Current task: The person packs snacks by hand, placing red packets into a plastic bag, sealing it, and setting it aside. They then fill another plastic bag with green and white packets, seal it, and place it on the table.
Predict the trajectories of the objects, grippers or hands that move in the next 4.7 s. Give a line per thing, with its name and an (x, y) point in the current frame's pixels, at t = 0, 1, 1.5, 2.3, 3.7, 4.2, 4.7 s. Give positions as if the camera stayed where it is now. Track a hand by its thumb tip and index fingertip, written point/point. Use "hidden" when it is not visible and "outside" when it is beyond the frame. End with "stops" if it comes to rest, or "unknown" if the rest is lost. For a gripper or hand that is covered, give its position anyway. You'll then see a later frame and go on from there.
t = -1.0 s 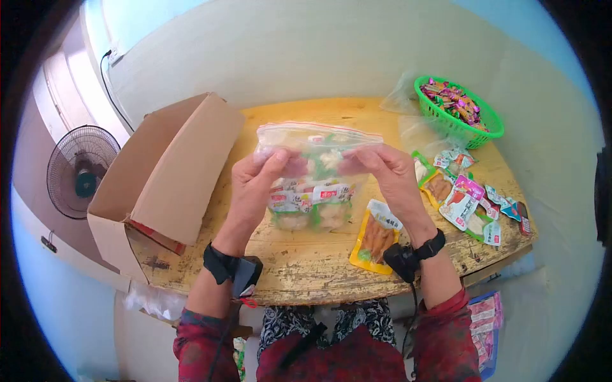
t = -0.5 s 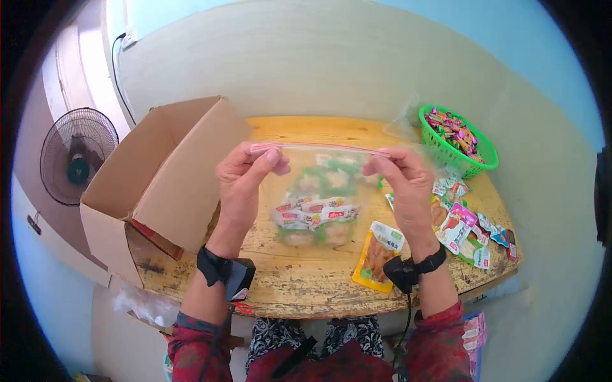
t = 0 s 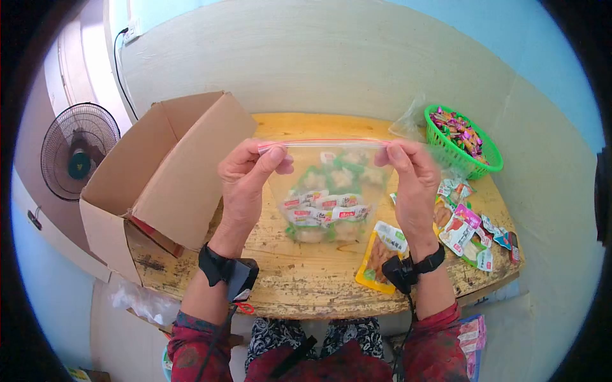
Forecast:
clear zip bag of green and white packets: (325, 199) (308, 206) (318, 207) (319, 201) (338, 218) (340, 221) (338, 226)
left hand: (275, 150)/(281, 150) (279, 151)/(285, 150) (279, 153)/(284, 151) (267, 150)/(275, 144) (302, 205)/(273, 164) (311, 231)/(309, 209) (319, 244)/(316, 217)
right hand: (392, 150)/(384, 146) (301, 156)/(306, 142) (387, 161)/(388, 155) (369, 181)/(352, 181) (374, 184)/(374, 200) (371, 198)/(378, 215) (387, 179)/(389, 175)

